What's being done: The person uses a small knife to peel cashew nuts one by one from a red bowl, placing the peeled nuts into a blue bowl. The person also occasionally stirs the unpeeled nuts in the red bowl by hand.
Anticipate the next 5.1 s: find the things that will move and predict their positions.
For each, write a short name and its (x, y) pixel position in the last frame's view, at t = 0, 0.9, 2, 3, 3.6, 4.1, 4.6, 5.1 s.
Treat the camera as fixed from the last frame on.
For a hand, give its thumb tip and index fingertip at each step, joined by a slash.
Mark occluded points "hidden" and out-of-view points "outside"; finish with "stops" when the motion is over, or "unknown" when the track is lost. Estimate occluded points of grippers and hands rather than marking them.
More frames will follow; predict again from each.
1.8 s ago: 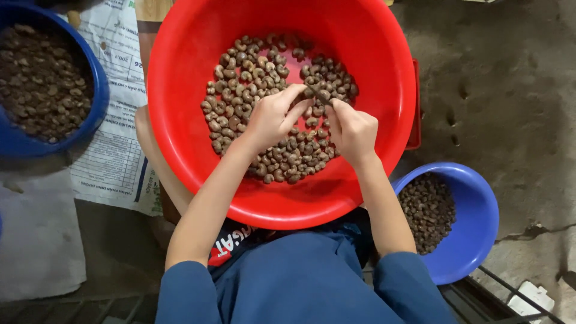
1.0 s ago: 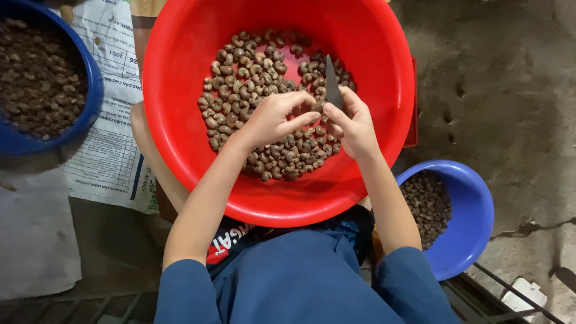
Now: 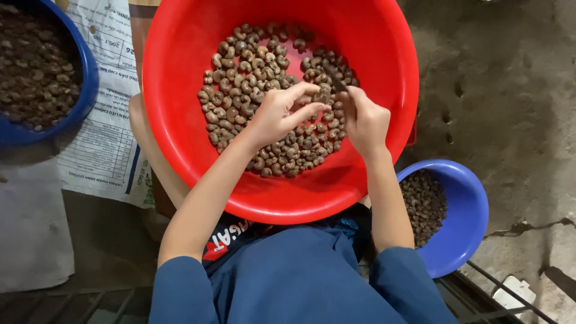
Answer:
small dark knife: (337, 81) (490, 124) (303, 77) (324, 67) (317, 72) (329, 71) (319, 58) (310, 63)
brown cashew nut: hidden hidden (290, 71) (309, 81) (291, 70) (303, 75) (301, 68) (298, 64)
left hand: (320, 107)/(323, 94) (345, 108)/(347, 106) (288, 75)/(290, 61) (303, 91)/(304, 69) (288, 79)/(286, 61) (303, 86)/(299, 70) (301, 77)/(304, 72) (293, 73)/(295, 76)
right hand: (344, 94)/(343, 90) (477, 119)/(480, 124) (309, 87)/(314, 81) (312, 86)/(317, 77) (325, 83)/(328, 88) (333, 84)/(331, 86) (317, 73)/(312, 70) (315, 75)/(311, 76)

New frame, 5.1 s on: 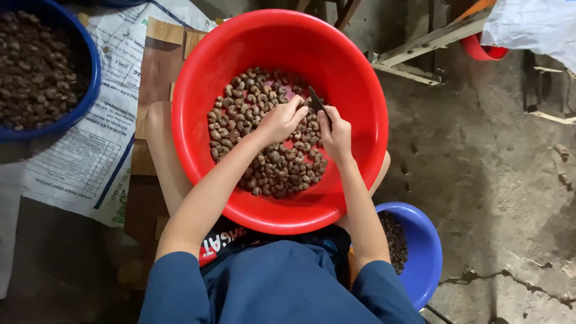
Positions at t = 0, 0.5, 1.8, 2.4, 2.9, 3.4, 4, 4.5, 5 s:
small dark knife: (318, 103) (324, 101) (382, 115) (434, 144) (363, 85) (310, 99) (311, 101) (314, 100) (323, 100)
brown cashew nut: (308, 103) (314, 111) (367, 139) hidden hidden hidden hidden hidden hidden
brown cashew nut: hidden hidden hidden hidden (328, 142) (290, 95) (288, 96) (298, 101) (305, 111)
left hand: (303, 108)/(303, 112) (314, 116)/(308, 120) (363, 141)/(366, 132) (329, 160)/(328, 160) (323, 148)/(331, 143) (286, 103)/(284, 96) (286, 100)/(283, 95) (296, 112)/(294, 103) (301, 118)/(302, 103)
right hand: (321, 112)/(317, 113) (322, 111)/(322, 107) (375, 131)/(376, 124) (422, 139)/(424, 147) (365, 99)/(361, 95) (317, 109)/(318, 103) (318, 108)/(321, 104) (317, 111)/(314, 108) (313, 113)/(315, 105)

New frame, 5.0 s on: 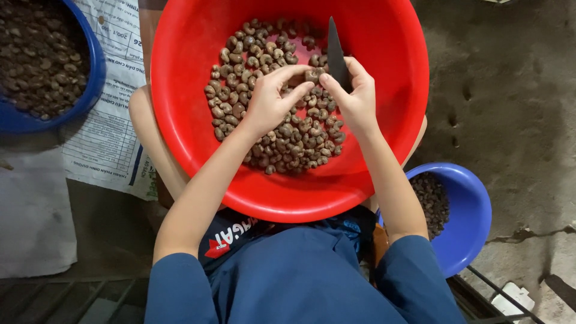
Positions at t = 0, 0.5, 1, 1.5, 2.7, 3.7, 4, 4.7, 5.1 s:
small dark knife: (337, 59) (317, 74) (332, 65) (328, 68) (377, 62) (458, 82) (350, 66) (313, 67) (323, 64)
brown cashew nut: (314, 76) (297, 63) (310, 86) (307, 67) (356, 90) hidden hidden hidden hidden
brown cashew nut: hidden hidden hidden hidden hidden hidden (321, 67) (299, 63) (301, 63)
left hand: (309, 86)/(311, 66) (296, 73)/(295, 53) (310, 90)/(313, 77) (305, 79)/(308, 74) (353, 97)/(352, 85) (343, 116)/(347, 104) (319, 73)/(316, 63) (299, 71)/(295, 55) (297, 73)/(298, 56)
right hand: (324, 78)/(328, 67) (328, 80)/(333, 79) (326, 80)/(327, 72) (333, 81)/(330, 77) (364, 82)/(370, 71) (443, 92)/(446, 87) (352, 81)/(352, 76) (320, 76)/(321, 72) (333, 70)/(336, 65)

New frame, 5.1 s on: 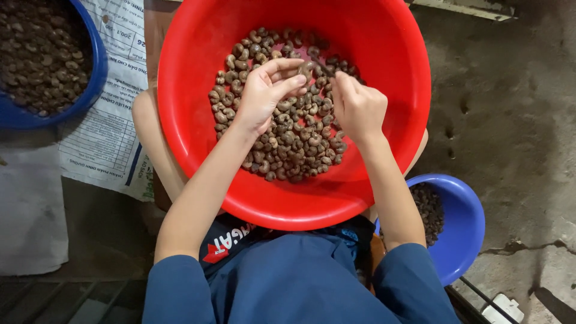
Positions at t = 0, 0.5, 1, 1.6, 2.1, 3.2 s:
small dark knife: (328, 72) (334, 66) (339, 65) (348, 71) (329, 80) (332, 81)
brown cashew nut: (306, 70) (308, 71) (311, 71) (324, 85) (307, 70) (313, 77)
left hand: (301, 80)/(302, 62) (301, 79)/(304, 65) (307, 80)/(309, 64) (321, 92)/(324, 78) (308, 82)/(305, 59) (312, 84)/(309, 88)
right hand: (337, 78)/(340, 73) (343, 77)/(348, 74) (346, 77)/(346, 72) (331, 87)/(337, 76) (341, 88)/(343, 86) (336, 90)/(332, 88)

